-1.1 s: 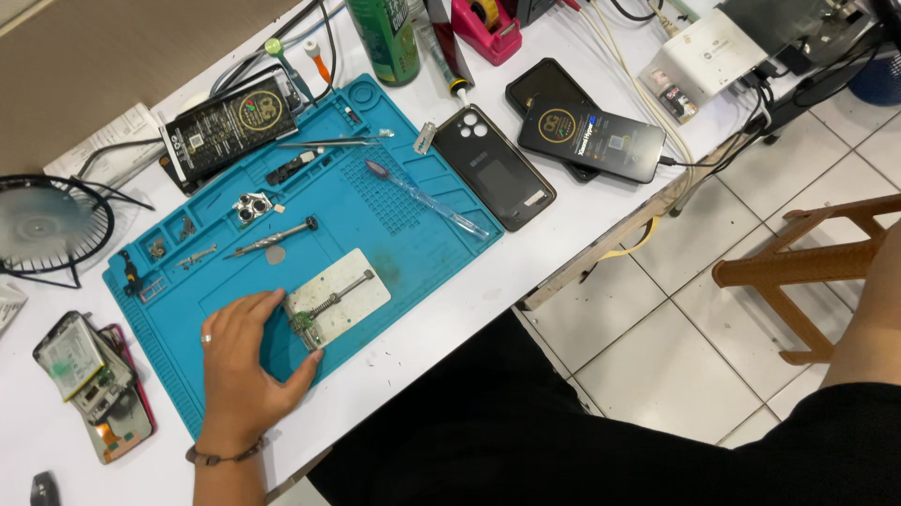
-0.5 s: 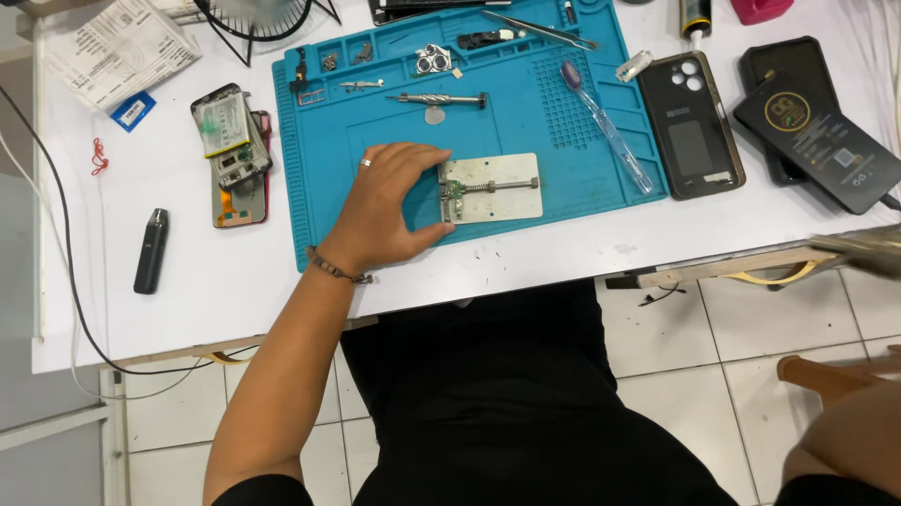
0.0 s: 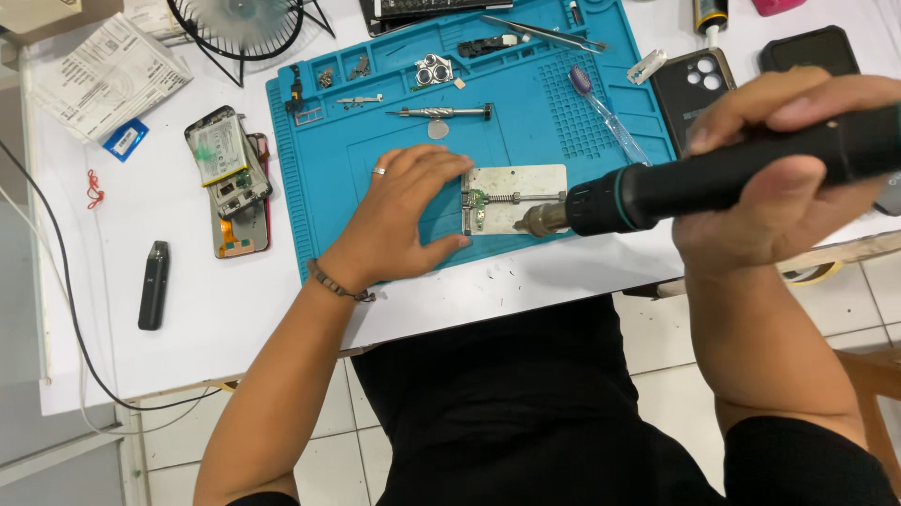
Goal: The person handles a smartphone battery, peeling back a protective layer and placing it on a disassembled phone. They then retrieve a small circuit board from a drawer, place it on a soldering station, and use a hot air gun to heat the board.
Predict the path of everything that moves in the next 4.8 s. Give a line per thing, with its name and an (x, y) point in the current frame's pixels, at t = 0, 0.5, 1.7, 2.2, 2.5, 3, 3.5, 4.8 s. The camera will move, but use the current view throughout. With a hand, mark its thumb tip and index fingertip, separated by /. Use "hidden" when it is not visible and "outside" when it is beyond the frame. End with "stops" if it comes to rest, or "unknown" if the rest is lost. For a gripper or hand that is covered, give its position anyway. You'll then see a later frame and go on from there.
black and teal hot air gun: (732, 174) (641, 148) (659, 145) (623, 160) (615, 161) (614, 161) (604, 167) (599, 171)
left hand: (470, 240)/(472, 167) (454, 141)/(475, 133) (465, 151)/(474, 150) (451, 151)/(464, 152) (451, 152)/(463, 155) (452, 151)/(464, 157) stops
right hand: (801, 161)/(785, 116) (671, 124)/(670, 99) (667, 132)/(661, 110) (665, 134)/(658, 106) (661, 132)/(654, 106) (659, 132)/(653, 108) (659, 139)/(651, 116) (657, 145)/(646, 120)

